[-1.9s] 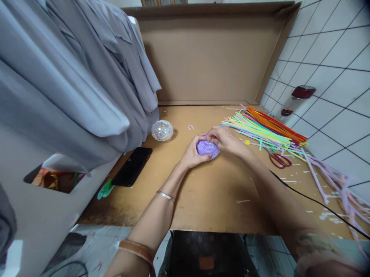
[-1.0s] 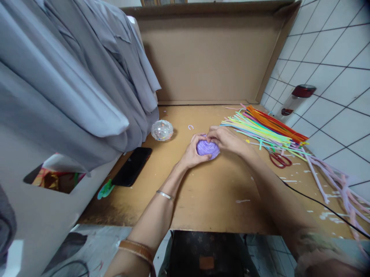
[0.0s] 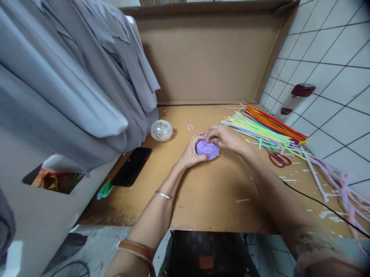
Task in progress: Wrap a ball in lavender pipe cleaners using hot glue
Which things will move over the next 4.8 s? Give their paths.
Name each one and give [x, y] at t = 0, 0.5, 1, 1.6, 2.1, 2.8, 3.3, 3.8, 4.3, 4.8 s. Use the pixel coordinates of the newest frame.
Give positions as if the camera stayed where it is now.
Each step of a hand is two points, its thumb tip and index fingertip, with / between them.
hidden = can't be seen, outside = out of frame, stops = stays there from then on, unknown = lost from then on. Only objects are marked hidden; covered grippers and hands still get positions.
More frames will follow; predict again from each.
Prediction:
right hand: [211, 141]/[206, 145] [211, 142]/[207, 144] [212, 141]/[207, 144] [212, 141]/[207, 144] [211, 142]/[207, 144] [209, 142]/[206, 139] [210, 141]/[207, 140] stops

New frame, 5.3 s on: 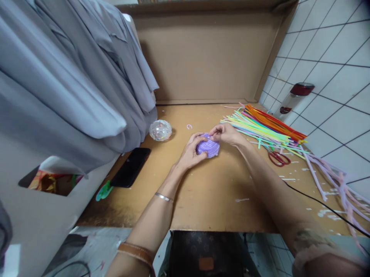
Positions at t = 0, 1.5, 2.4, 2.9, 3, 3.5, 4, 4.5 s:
lavender pipe-cleaner-wrapped ball: [208, 147] [206, 146] [207, 147] [208, 146] [207, 143] [197, 140] [201, 141] [208, 145]
yellow hot glue gun: [247, 141] [247, 141] [247, 141] [242, 141] [241, 141] [237, 140] [237, 139] [233, 127]
left hand: [206, 154]/[208, 142] [203, 152]/[205, 139] [206, 152]/[206, 139] [214, 154]/[205, 138] [212, 153]/[203, 137] [203, 146]/[192, 133] [205, 150]/[198, 136] [212, 156]/[205, 137]
right hand: [210, 141]/[210, 137] [208, 141]/[210, 135] [208, 141]/[211, 136] [202, 139]/[209, 136] [204, 131]/[212, 135] [233, 143]/[242, 145] [235, 143]/[243, 140] [232, 133]/[237, 130]

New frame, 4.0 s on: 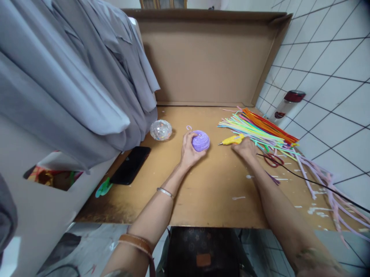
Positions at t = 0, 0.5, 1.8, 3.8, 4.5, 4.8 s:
lavender pipe-cleaner-wrapped ball: [201, 142] [207, 145] [208, 147] stops
yellow hot glue gun: [235, 140] [231, 128] [229, 130] [230, 130] [236, 140] [233, 142]
left hand: [204, 150]/[198, 136] [210, 156]/[204, 138] [210, 159]/[206, 140] stops
right hand: [233, 144]/[240, 142] [230, 135]/[235, 131] [230, 137]/[232, 134] [231, 137]/[233, 135] [234, 144]/[241, 141] [231, 143]/[238, 139]

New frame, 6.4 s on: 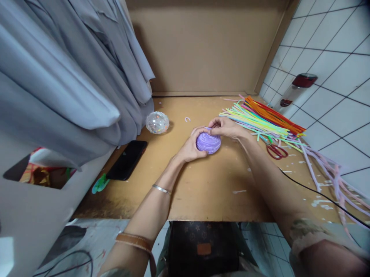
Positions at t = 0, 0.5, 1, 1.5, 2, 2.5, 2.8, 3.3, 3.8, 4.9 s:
bunch of red and orange pipe cleaners: [274, 116] [274, 116] [274, 116] [274, 116] [274, 116] [274, 116] [274, 116] [274, 116] [274, 116] [274, 107]
left hand: [208, 153]/[209, 133] [208, 154]/[207, 131] [208, 153]/[208, 131] [205, 152]/[207, 131] [204, 151]/[208, 132] [208, 151]/[207, 132] [211, 152]/[208, 131] [208, 149]/[203, 131] stops

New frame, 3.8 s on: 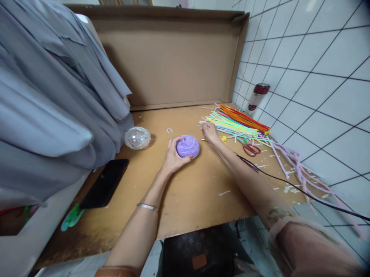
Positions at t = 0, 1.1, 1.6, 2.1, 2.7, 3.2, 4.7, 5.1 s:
bunch of red and orange pipe cleaners: [243, 119] [243, 112] [239, 119] [236, 120] stops

